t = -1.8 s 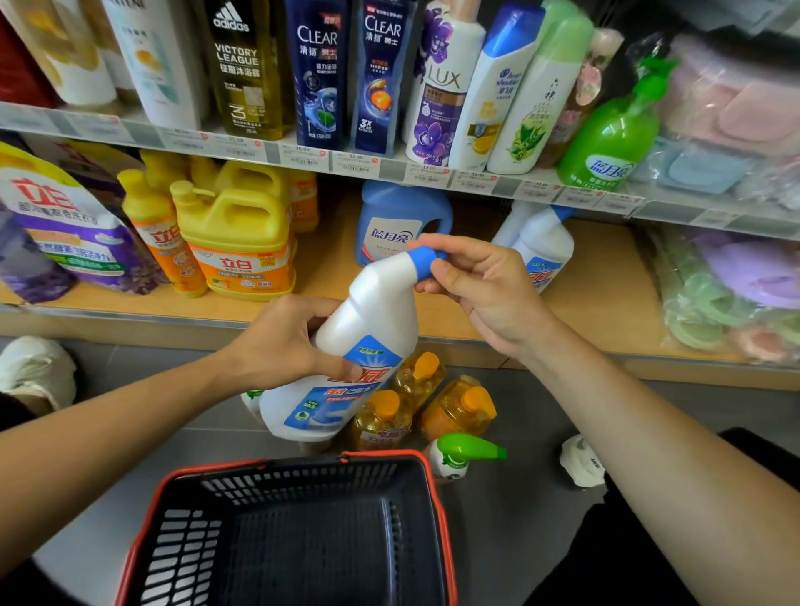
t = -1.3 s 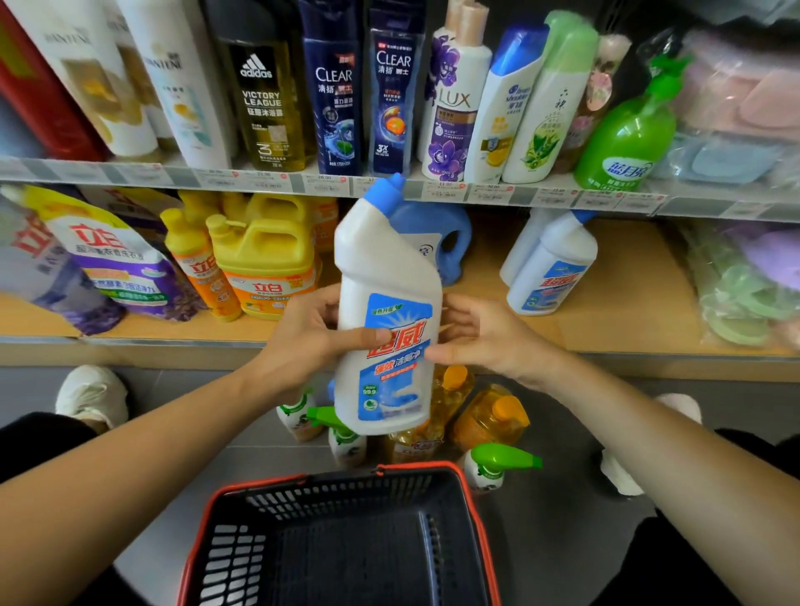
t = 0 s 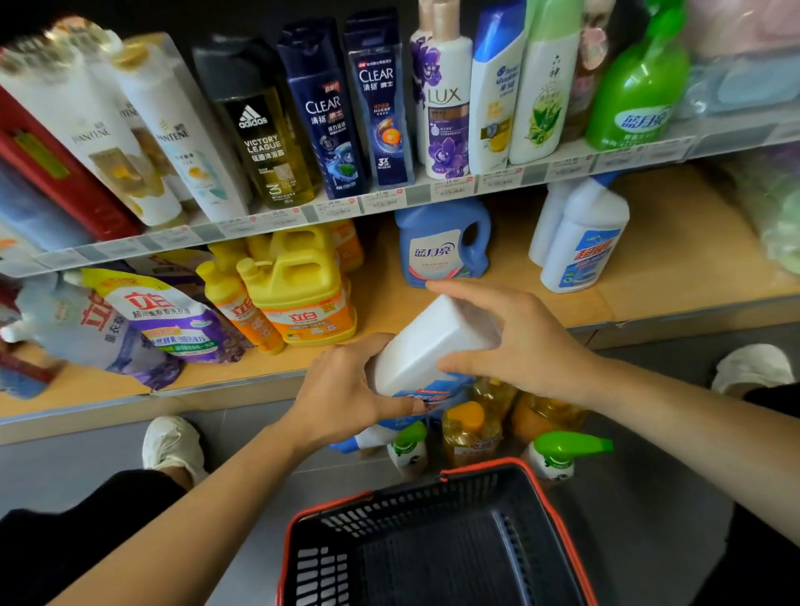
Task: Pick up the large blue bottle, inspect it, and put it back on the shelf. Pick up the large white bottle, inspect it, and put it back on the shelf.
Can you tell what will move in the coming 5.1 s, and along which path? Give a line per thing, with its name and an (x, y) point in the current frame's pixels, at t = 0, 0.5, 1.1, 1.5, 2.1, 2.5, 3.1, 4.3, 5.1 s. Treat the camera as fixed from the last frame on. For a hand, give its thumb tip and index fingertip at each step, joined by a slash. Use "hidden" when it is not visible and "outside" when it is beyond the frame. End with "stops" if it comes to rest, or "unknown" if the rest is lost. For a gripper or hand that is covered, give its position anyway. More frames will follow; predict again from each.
white toilet cleaner bottle with blue cap: (419, 365) (426, 331) (417, 317) (407, 313) (395, 292) (403, 301) (624, 316) (583, 378) (583, 379)
large blue laundry detergent bottle: (441, 242) (441, 242) (441, 242) (441, 242) (441, 242) (441, 242) (441, 242) (458, 238) (476, 244)
left hand: (425, 406)/(407, 356) (411, 375)/(391, 313) (409, 365)/(386, 305) (406, 356)/(380, 301) (393, 322)/(385, 288) (398, 318)/(399, 315) (503, 380)/(497, 361) (447, 278)/(409, 250) (465, 268)/(427, 248)
right hand: (439, 361)/(429, 286) (463, 308)/(458, 272) (459, 312)/(449, 260) (475, 303)/(474, 268) (442, 408)/(432, 370) (485, 350)/(472, 320) (671, 311)/(675, 287) (568, 357)/(582, 351) (568, 357)/(583, 350)

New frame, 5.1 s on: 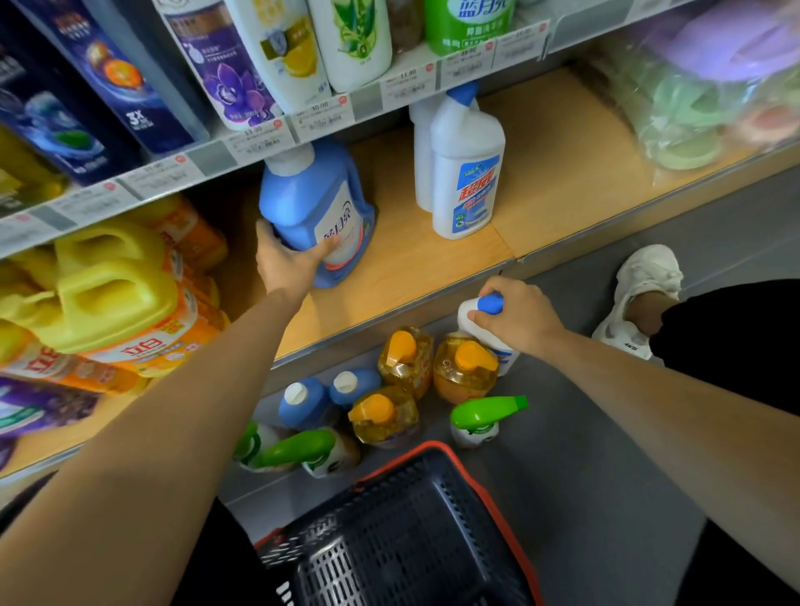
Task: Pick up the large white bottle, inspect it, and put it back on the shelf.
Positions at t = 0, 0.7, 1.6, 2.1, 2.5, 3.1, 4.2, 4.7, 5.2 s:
large blue laundry detergent bottle: (316, 212) (331, 261) outside outside outside (188, 593) outside outside hidden
left hand: (337, 237)/(288, 221) (346, 305)/(305, 254) (192, 363)/(166, 342) (220, 430)/(214, 416) (221, 474)/(218, 463) (273, 528)/(259, 490) (245, 454)/(193, 477) (206, 452)/(188, 454) (111, 441)/(60, 381)
right hand: (470, 314)/(484, 302) (369, 272)/(366, 196) (303, 281)/(318, 290) (318, 377)/(329, 365) (311, 419)/(314, 399) (333, 501)/(321, 461) (304, 524)/(297, 505) (282, 476)/(294, 445) (198, 475)/(253, 422)

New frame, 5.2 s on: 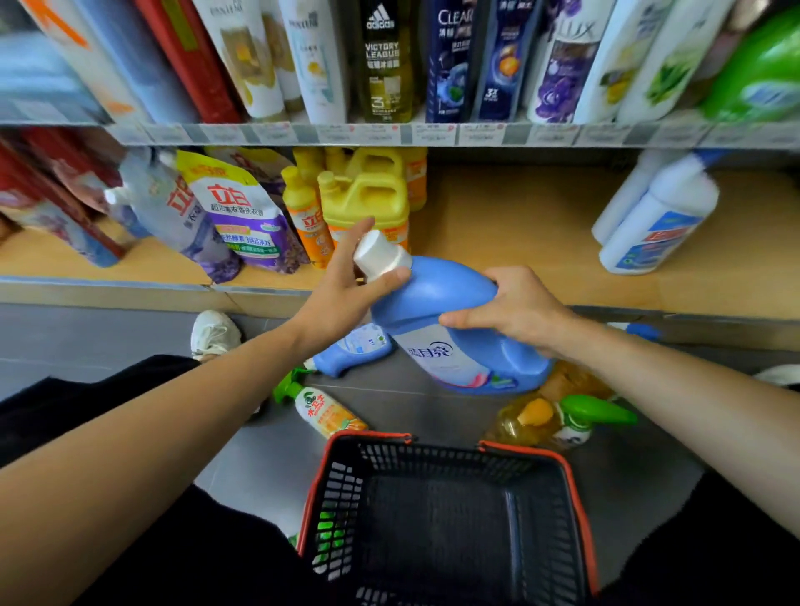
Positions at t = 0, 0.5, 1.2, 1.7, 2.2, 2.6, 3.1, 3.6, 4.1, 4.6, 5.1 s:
large blue laundry detergent bottle: (450, 322) (589, 333) (562, 318) (523, 301) (521, 285) (508, 289) (500, 289) (499, 292) (455, 325) (442, 360) (481, 367)
left hand: (401, 273)/(380, 228) (452, 261)/(443, 215) (440, 225)/(439, 205) (459, 331)/(446, 312) (477, 366)/(459, 303) (453, 317)/(443, 280) (459, 345)/(456, 313) (451, 370)/(453, 329) (392, 275)/(376, 253) (428, 344)/(412, 317) (478, 349)/(459, 326)
right hand: (439, 317)/(467, 308) (490, 333)/(512, 332) (492, 311)/(513, 322) (499, 283)/(507, 295) (525, 237)/(496, 234) (539, 230)/(516, 224) (556, 218)/(523, 224) (519, 249)/(491, 250) (460, 322)/(460, 318) (468, 387)/(471, 368) (541, 330)/(540, 319)

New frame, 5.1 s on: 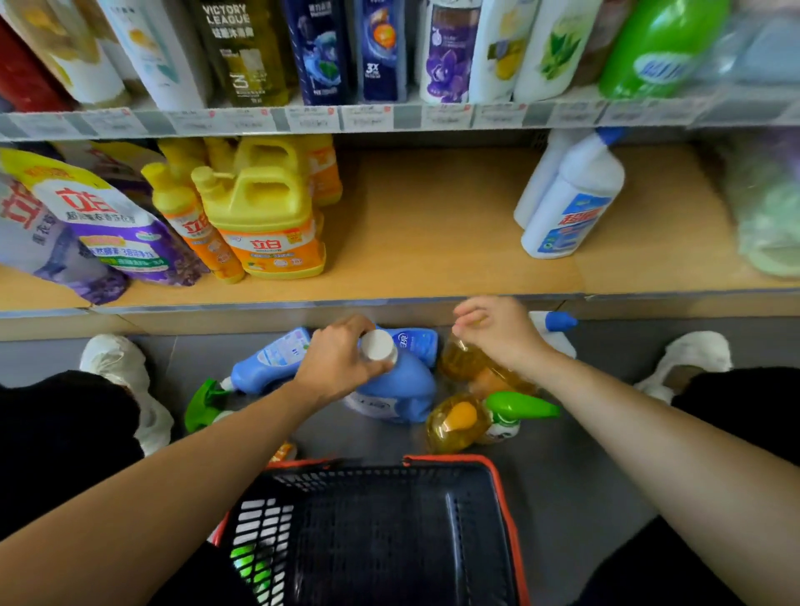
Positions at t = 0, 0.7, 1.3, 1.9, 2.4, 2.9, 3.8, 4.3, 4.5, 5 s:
large blue laundry detergent bottle: (391, 381) (409, 377) stops
white toilet cleaner bottle with blue cap: (574, 197) (569, 203) (557, 224) (442, 309) (380, 340) (371, 341) (421, 324) (402, 277) (393, 267) (400, 273)
left hand: (393, 358)/(373, 334) (422, 338)/(406, 310) (425, 367)/(408, 333) (449, 329)/(444, 278) (397, 367)/(376, 301) (390, 368)/(372, 304) (430, 341)/(418, 305) (407, 279)/(397, 253) (390, 250)/(385, 237) (387, 301)/(375, 235)
right hand: (457, 330)/(457, 318) (556, 198)/(587, 159) (543, 220)/(569, 179) (458, 291)/(462, 221) (433, 305)/(429, 265) (432, 280)/(425, 256) (463, 222)/(455, 196) (450, 288)/(450, 236) (433, 331)/(426, 267) (431, 304)/(444, 231)

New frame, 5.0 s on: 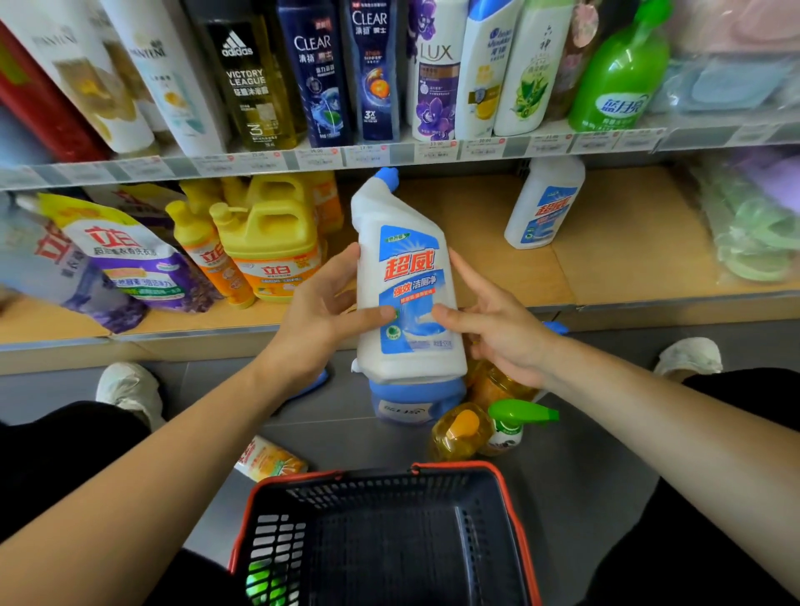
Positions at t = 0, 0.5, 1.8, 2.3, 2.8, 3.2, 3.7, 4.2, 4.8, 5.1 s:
white toilet cleaner bottle with blue cap: (405, 285) (394, 305) (425, 287) (430, 275) (458, 245) (495, 229) (473, 262) (380, 354) (351, 410) (361, 420)
left hand: (395, 310)/(381, 254) (379, 296)/(385, 273) (395, 308)/(411, 275) (408, 288)/(410, 232) (401, 299)/(395, 242) (438, 300)/(435, 299) (393, 262)/(392, 277) (354, 313)/(348, 300) (360, 395)/(353, 388) (365, 404)/(367, 382)
right hand: (433, 313)/(442, 249) (430, 347)/(421, 273) (435, 314)/(433, 248) (442, 294)/(447, 224) (482, 241)/(496, 192) (545, 204)/(571, 169) (543, 278)/(548, 255) (438, 402)/(430, 363) (413, 368)/(395, 345) (413, 370)/(399, 340)

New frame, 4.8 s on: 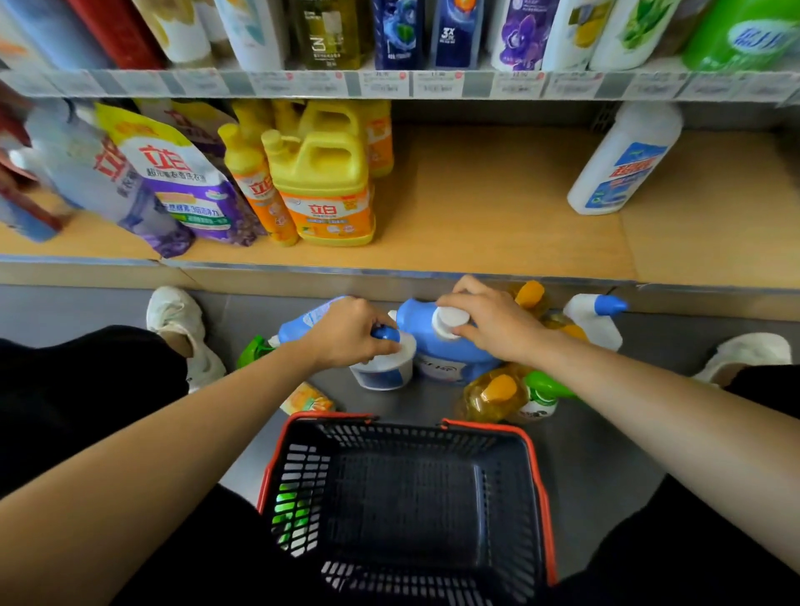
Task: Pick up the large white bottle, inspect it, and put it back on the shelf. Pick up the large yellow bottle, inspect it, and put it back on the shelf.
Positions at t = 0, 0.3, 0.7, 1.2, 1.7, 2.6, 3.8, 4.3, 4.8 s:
white toilet cleaner bottle with blue cap: (384, 359) (392, 370) (398, 376) (398, 376) (398, 376) (398, 376) hidden hidden hidden
white toilet cleaner bottle with blue cap: (624, 160) (624, 160) (624, 160) (624, 160) (606, 169) (580, 184) (371, 379) (392, 364) (414, 312)
left hand: (397, 345)/(390, 337) (401, 354)/(405, 334) (497, 308)/(484, 288) (511, 270)/(501, 275) (509, 266)/(499, 277) (481, 310)/(476, 279) (382, 400)/(379, 357) (406, 387)/(404, 337) (424, 328)/(415, 298)
right hand: (454, 325)/(438, 299) (454, 327)/(443, 295) (541, 271)/(549, 250) (618, 174)/(672, 141) (592, 177)/(633, 154) (584, 214)/(606, 151) (452, 300)/(444, 274) (478, 263)/(473, 246) (469, 311)/(467, 274)

